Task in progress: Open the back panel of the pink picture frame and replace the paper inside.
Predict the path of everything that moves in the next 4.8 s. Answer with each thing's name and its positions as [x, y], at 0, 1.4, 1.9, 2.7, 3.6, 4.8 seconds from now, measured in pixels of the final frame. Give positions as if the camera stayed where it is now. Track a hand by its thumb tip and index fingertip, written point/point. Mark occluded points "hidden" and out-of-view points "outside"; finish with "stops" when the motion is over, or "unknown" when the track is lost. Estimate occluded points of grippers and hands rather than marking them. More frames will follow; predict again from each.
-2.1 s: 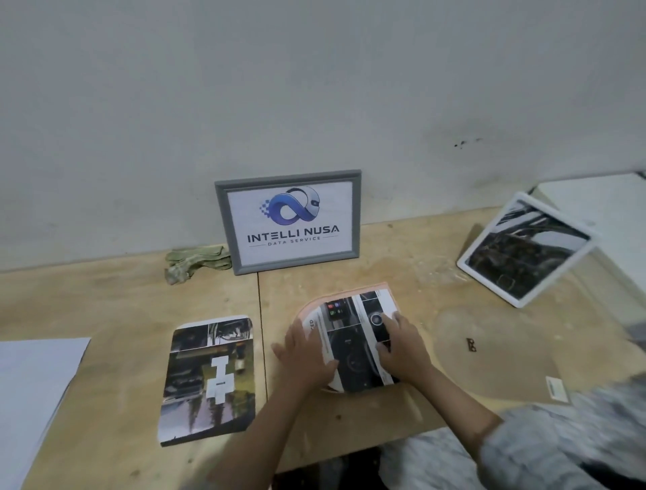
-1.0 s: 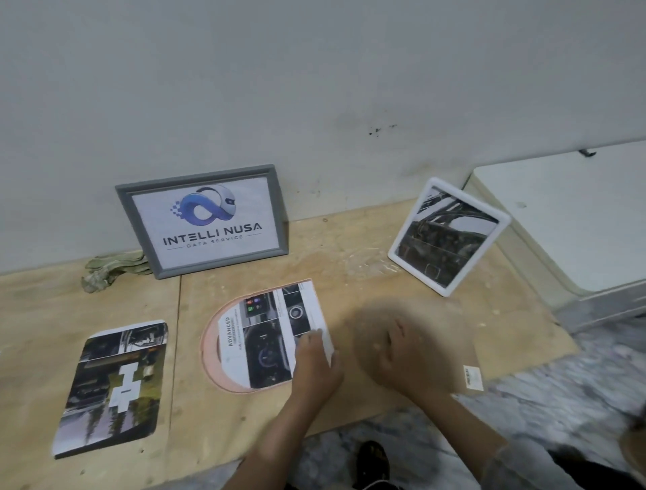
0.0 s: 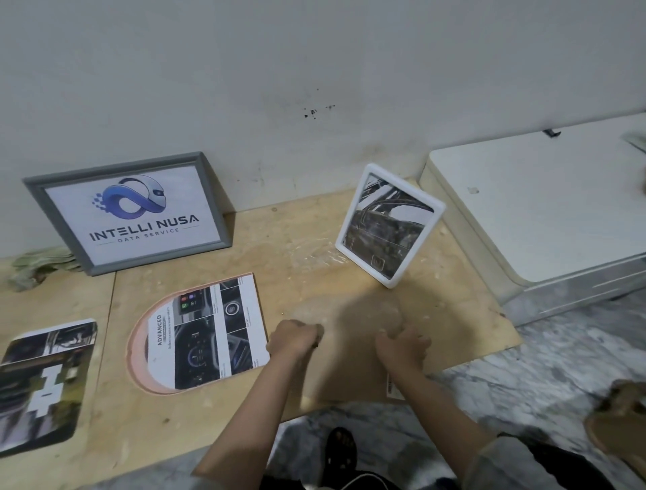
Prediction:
arched brown back panel: [343, 349] [194, 337] [196, 336] [200, 337] [206, 335] [194, 341]
left hand: [312, 332]/[306, 337] [152, 342]/[143, 347] [157, 350]/[141, 348] [182, 371]/[152, 321] [158, 387]/[160, 305] [143, 351]/[132, 343]
right hand: [383, 332]/[399, 332] [227, 328]/[250, 296] [218, 330]/[242, 299] [238, 362]/[237, 300] [253, 337]/[227, 282] [235, 350]/[254, 321]

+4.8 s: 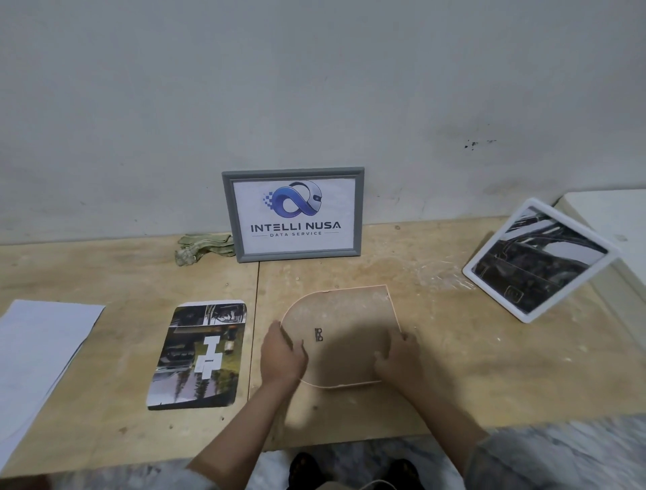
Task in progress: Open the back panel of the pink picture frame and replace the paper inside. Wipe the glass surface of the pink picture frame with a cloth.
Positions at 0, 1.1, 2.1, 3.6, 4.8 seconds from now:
pink arched picture frame: [340, 337] [306, 271] [125, 310] [235, 245] [282, 216]
arched car picture paper: hidden [307, 272] [123, 308] [234, 242] [282, 214]
green cloth: [203, 247] [203, 247] [203, 247] [258, 248] [323, 244]
left hand: [298, 338]/[287, 329] [229, 244]/[242, 264] [57, 333]/[82, 344] [173, 247]/[174, 267] [207, 214]/[224, 228]
right hand: [376, 354]/[390, 330] [354, 268]/[354, 278] [206, 267]/[208, 256] [302, 257]/[275, 235] [348, 250]/[324, 229]

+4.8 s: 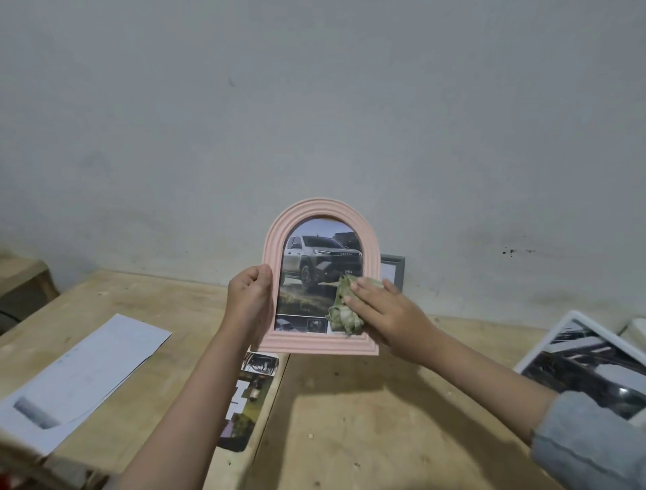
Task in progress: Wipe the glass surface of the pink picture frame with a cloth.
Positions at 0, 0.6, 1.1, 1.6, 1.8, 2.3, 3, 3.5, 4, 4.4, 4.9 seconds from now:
pink arched picture frame: [320, 278] [322, 294] [317, 294] [304, 295] [300, 295] [288, 278] [304, 297] [293, 290] [291, 297] [294, 280] [286, 288]
arched car picture paper: [320, 276] [322, 292] [317, 291] [304, 292] [300, 293] [288, 276] [304, 295] [293, 288] [291, 295] [294, 278] [286, 286]
green cloth: [347, 306] [338, 271] [305, 316] [299, 354] [311, 266] [283, 326] [299, 257] [259, 356] [289, 262] [263, 307] [285, 355]
left hand: [267, 265]/[276, 278] [272, 275]/[280, 293] [261, 280]/[273, 290] [246, 281]/[258, 296] [245, 278]/[256, 294] [233, 264]/[244, 281] [249, 275]/[255, 296] [232, 281]/[233, 305] [234, 275]/[241, 296] [238, 271]/[248, 287] [227, 280]/[239, 296]
right hand: [370, 318]/[351, 295] [364, 276]/[338, 258] [346, 337]/[307, 296] [313, 349]/[302, 344] [341, 272]/[316, 253] [327, 336]/[282, 306] [342, 277]/[310, 235] [305, 358]/[252, 331] [325, 274]/[293, 242] [305, 319]/[262, 287] [307, 341]/[280, 338]

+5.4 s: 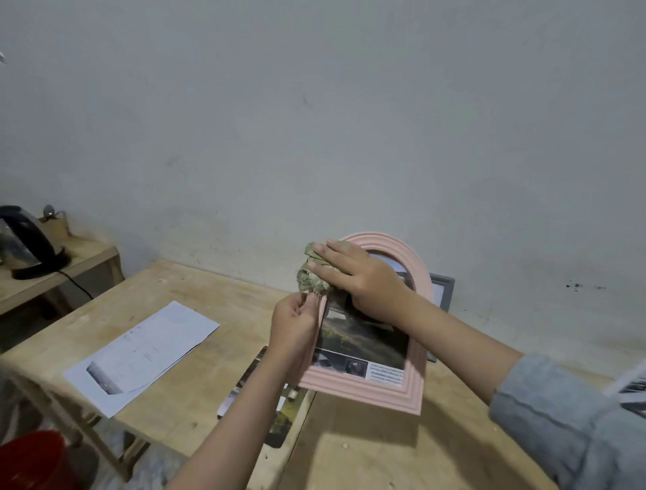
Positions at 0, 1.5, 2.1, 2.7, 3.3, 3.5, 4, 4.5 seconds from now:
pink arched picture frame: [365, 323] [301, 278] [317, 292] [320, 295] [363, 317] [360, 322] [351, 334] [292, 313]
arched car picture paper: [364, 321] [301, 276] [317, 290] [320, 293] [363, 315] [360, 320] [351, 332] [292, 311]
green cloth: [314, 273] [368, 320] [347, 326] [354, 318] [310, 286] [309, 302] [308, 383] [297, 400]
left hand: [314, 291]/[318, 311] [252, 283]/[260, 303] [283, 307]/[293, 317] [286, 304]/[293, 317] [315, 301]/[326, 307] [301, 297]/[328, 302] [306, 323]/[304, 332] [246, 320]/[257, 324]
right hand: [344, 263]/[315, 262] [403, 340]/[372, 303] [371, 359]/[350, 318] [362, 317]/[348, 302] [347, 310]/[316, 280] [345, 329]/[316, 296] [344, 381]/[306, 370] [322, 390]/[295, 384]

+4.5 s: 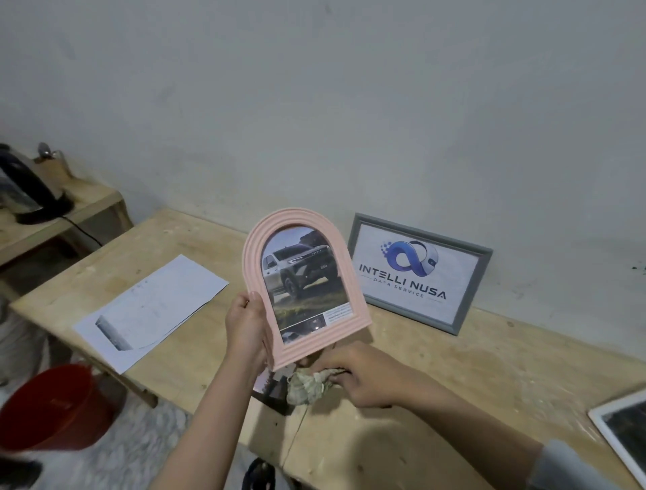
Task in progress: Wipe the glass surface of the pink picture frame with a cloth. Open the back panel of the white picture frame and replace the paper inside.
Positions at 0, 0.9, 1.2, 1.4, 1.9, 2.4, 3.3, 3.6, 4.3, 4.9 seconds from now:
pink arched picture frame: [306, 286] [213, 257] [224, 255] [246, 254] [365, 271] [537, 320] [549, 313] stops
arched car picture paper: [306, 284] [213, 256] [225, 254] [247, 253] [366, 270] [537, 319] [548, 313] stops
green cloth: [310, 385] [290, 266] [290, 263] [302, 269] stops
white picture frame: [625, 431] [625, 431] [625, 431] [625, 431] [625, 431] [625, 431] [625, 431] [625, 431] outside outside
left hand: [254, 292]/[266, 298] [174, 258]/[180, 260] [188, 254]/[192, 257] [209, 250]/[214, 251] [324, 255]/[333, 261] [481, 301]/[476, 312] [506, 299]/[507, 308] [520, 314]/[502, 311] outside/[616, 368] outside
right hand: [338, 376]/[307, 368] [300, 268]/[294, 262] [295, 271]/[292, 257] [299, 244]/[296, 244] [403, 274]/[409, 265] [596, 326]/[607, 315] [599, 337]/[618, 317] [593, 351]/[624, 337] outside outside

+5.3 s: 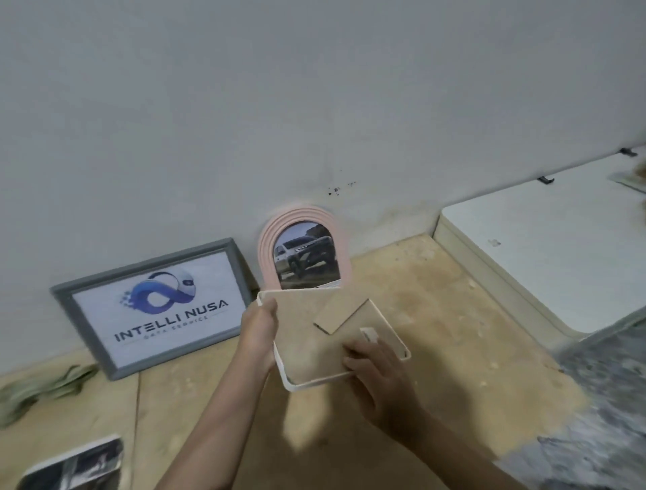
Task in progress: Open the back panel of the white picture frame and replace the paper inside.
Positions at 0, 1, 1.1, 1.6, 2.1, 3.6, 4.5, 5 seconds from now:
white picture frame: [333, 336] [248, 447] [249, 447] [239, 457] stops
rectangular brown back panel with stand: [333, 334] [239, 450] [241, 450] [236, 462] [234, 462] [226, 461] [308, 410] [404, 390]
left hand: [276, 303]/[284, 301] [210, 418]/[185, 403] [217, 423]/[187, 402] [190, 452]/[180, 454] [173, 438]/[185, 437] [170, 436]/[164, 433] [267, 391]/[258, 400] [392, 406]/[346, 374]
right hand: [347, 371]/[347, 362] [255, 441]/[295, 401] [254, 451]/[294, 408] outside/[287, 408] outside/[287, 409] outside/[295, 401] [340, 405]/[363, 366] [413, 400]/[432, 359]

